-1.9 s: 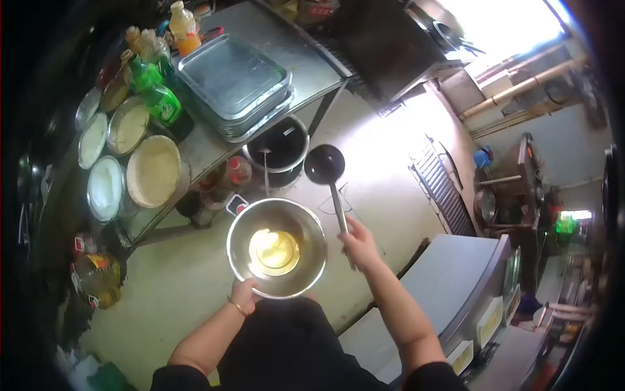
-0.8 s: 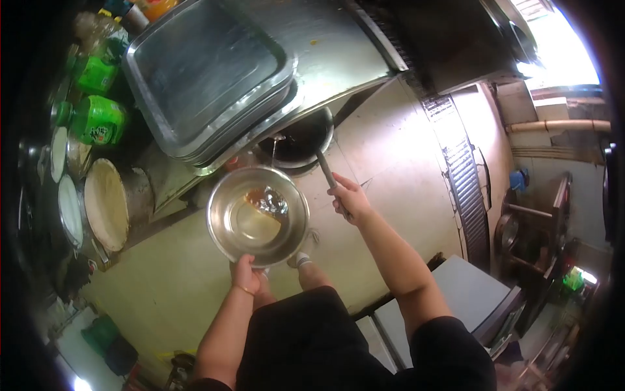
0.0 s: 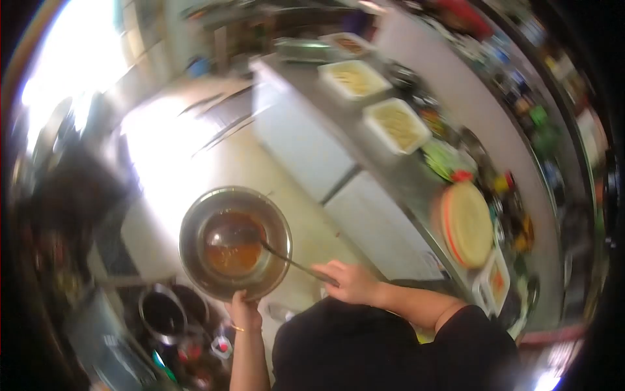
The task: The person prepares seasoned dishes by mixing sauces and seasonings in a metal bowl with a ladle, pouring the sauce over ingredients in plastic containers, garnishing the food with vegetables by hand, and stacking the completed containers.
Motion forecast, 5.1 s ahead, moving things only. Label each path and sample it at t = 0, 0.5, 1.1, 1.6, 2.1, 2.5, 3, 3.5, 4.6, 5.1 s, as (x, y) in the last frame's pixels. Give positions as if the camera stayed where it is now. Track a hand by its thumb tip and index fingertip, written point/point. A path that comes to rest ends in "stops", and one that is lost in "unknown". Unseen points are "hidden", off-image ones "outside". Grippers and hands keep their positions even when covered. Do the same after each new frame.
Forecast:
steel mixing bowl: (235, 243) (405, 201) (431, 181) stops
metal ladle: (268, 247) (442, 209) (456, 190) (444, 187) (448, 191) (446, 187) (451, 196) (453, 188) stops
white plastic container: (354, 80) (354, 80) (354, 80) (357, 78) (385, 72) (437, 118) (469, 137) (454, 118) (437, 107) (459, 123)
pale tofu skin strips: (353, 80) (353, 80) (353, 80) (349, 83) (367, 71) (414, 110) (442, 180) (433, 182) stops
left hand: (244, 290)/(239, 282) (399, 222)/(399, 219) (363, 140)/(361, 141) (343, 84)/(339, 84) (360, 64)/(359, 63) (429, 106)/(426, 92) (462, 125)/(474, 120) (446, 102)/(453, 91) (426, 88)/(432, 77) (455, 123)/(449, 99)
right hand: (330, 284)/(316, 266) (456, 246)/(459, 232) (465, 219)/(468, 206) (453, 215)/(455, 206) (453, 218)/(456, 210) (450, 209)/(453, 205) (454, 217)/(459, 211) (467, 177)/(471, 166) (436, 134)/(437, 135) (464, 144)/(462, 143)

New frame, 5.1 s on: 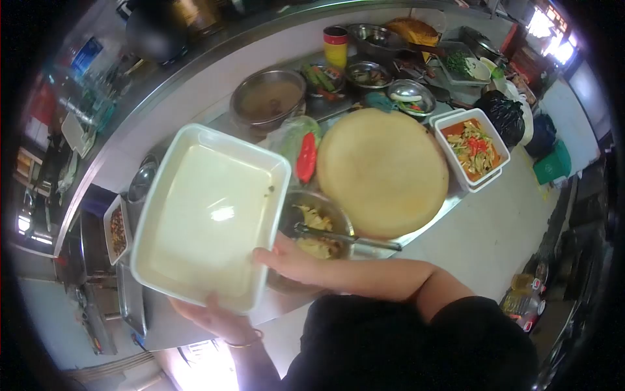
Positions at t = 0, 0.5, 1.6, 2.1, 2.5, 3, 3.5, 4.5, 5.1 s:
steel mixing bowl: (309, 235) (309, 235) (272, 239) (269, 224) (259, 236) (290, 225) (259, 224) (261, 225) (287, 214)
metal ladle: (330, 236) (330, 236) (316, 218) (308, 248) (315, 238) (297, 235) (318, 221) (313, 230) (317, 209)
white plastic container: (212, 217) (389, 158) stops
pale tofu skin strips: (314, 233) (314, 233) (273, 243) (266, 228) (261, 240) (276, 228) (258, 227) (260, 223) (284, 224)
left hand: (216, 291)/(172, 281) (339, 282)/(296, 281) (292, 283)/(290, 268) (290, 273)/(285, 260) (277, 276)/(277, 260) (292, 279)/(289, 263) (275, 269)/(272, 251) (275, 267)/(274, 251) (294, 267)/(291, 247)
right hand: (255, 250)/(252, 227) (421, 152)/(416, 154) (382, 231)/(356, 225) (367, 251)/(349, 244) (369, 243)/(350, 237) (353, 244)/(334, 238) (376, 226)/(358, 220) (377, 234)/(354, 229) (336, 224)/(315, 211)

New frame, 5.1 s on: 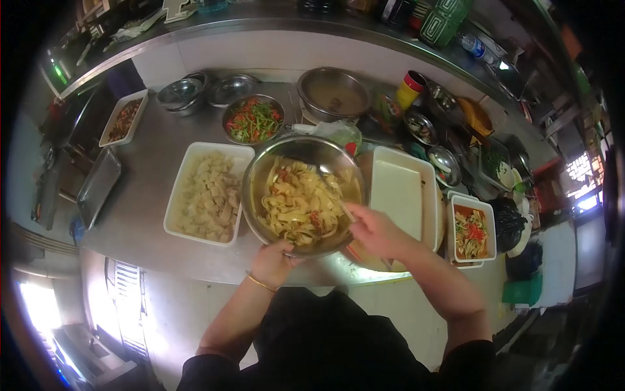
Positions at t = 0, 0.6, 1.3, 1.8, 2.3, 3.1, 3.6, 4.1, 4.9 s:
steel mixing bowl: (304, 195) (295, 192) (305, 189) (317, 185) (362, 188) (404, 170) (425, 165) (418, 156) (402, 152)
metal ladle: (342, 203) (310, 220) (360, 187) (386, 187) (407, 202) (403, 191) (397, 202) (386, 202) (420, 207)
pale tofu skin strips: (301, 201) (311, 197) (299, 199) (322, 201) (355, 205) (382, 196) (401, 203) stops
left hand: (287, 244)/(292, 225) (280, 239)/(288, 221) (292, 240)/(294, 220) (304, 239)/(305, 217) (369, 245)/(354, 217) (404, 221)/(403, 190) (429, 223)/(433, 198) (429, 222)/(420, 199) (416, 212)/(394, 193)
right hand: (354, 224)/(341, 203) (367, 250)/(350, 231) (369, 230)/(364, 209) (412, 245)/(406, 220) (449, 257)/(443, 236) (448, 227)/(439, 215) (459, 237)/(453, 223) (452, 239)/(448, 224) (471, 242)/(468, 228)

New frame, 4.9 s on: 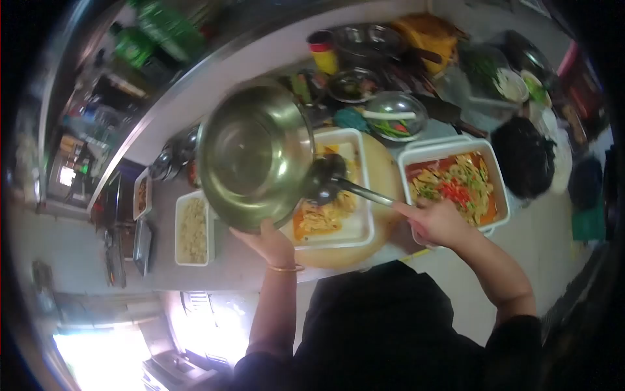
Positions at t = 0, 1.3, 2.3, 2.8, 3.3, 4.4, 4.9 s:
steel mixing bowl: (256, 156) (160, 244) (162, 233) stops
metal ladle: (350, 187) (168, 242) stops
handful of red and green garnish: hidden hidden (211, 154) (198, 146) (273, 141) (325, 174) (325, 174)
left hand: (265, 219)/(235, 210) (162, 267)/(164, 260) (167, 273)/(170, 270) (175, 280)/(178, 277) (196, 283)/(200, 278) (203, 289)/(210, 284) (180, 277)/(184, 274)
right hand: (416, 221)/(398, 205) (195, 181)/(192, 160) (206, 173)/(201, 156) (187, 154)/(192, 143) (245, 154)/(249, 146) (302, 157)/(311, 152) (215, 148)/(221, 147)

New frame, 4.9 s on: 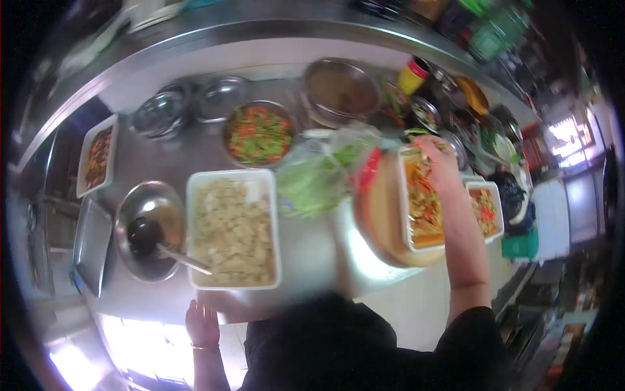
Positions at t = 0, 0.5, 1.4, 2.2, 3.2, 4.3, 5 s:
steel mixing bowl: (151, 231) (151, 231) (147, 193) (248, 153) (313, 136) (243, 199) (212, 227)
metal ladle: (166, 250) (166, 250) (158, 217) (380, 101) (398, 130) (297, 312) (297, 312)
left hand: (193, 308)/(196, 301) (159, 302)/(163, 296) (157, 251)/(157, 236) (250, 202)/(253, 185) (315, 179)/(312, 162) (227, 290)/(241, 254) (214, 314)/(221, 280)
right hand: (419, 139)/(416, 138) (265, 105)/(272, 108) (209, 267)/(199, 231) (395, 131)/(391, 110) (425, 188)/(413, 168) outside outside

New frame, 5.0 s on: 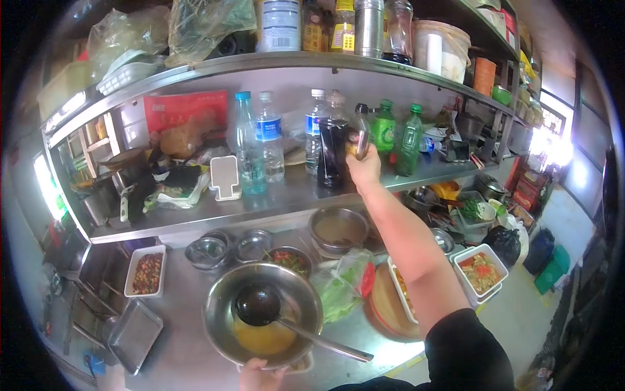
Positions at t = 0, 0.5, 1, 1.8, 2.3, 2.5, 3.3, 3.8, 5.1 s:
steel mixing bowl: (263, 316) (276, 317) (284, 314) (295, 298) (278, 305) (278, 304) (302, 306) (311, 304) (304, 275)
amber oil bottle with black cap: (358, 135) (353, 252) (364, 267) (360, 147) (312, 150) stops
dark sauce bottle with green label: (383, 132) (383, 132) (383, 132) (383, 132) (383, 132) (381, 134) (368, 264) (377, 263) (359, 137)
left hand: (264, 361)/(269, 346) (279, 360)/(286, 344) (286, 355)/(295, 340) (289, 345)/(300, 330) (276, 351)/(280, 334) (279, 350)/(280, 332) (304, 343)/(309, 331) (311, 340)/(318, 329) (297, 318)/(300, 305)
right hand: (348, 154)/(358, 148) (368, 269)/(363, 243) (388, 274)/(383, 254) (349, 154)/(358, 144) (324, 150)/(354, 129) (366, 139)/(393, 135) (374, 264)/(370, 262) (384, 262)/(382, 260) (387, 136)/(417, 118)

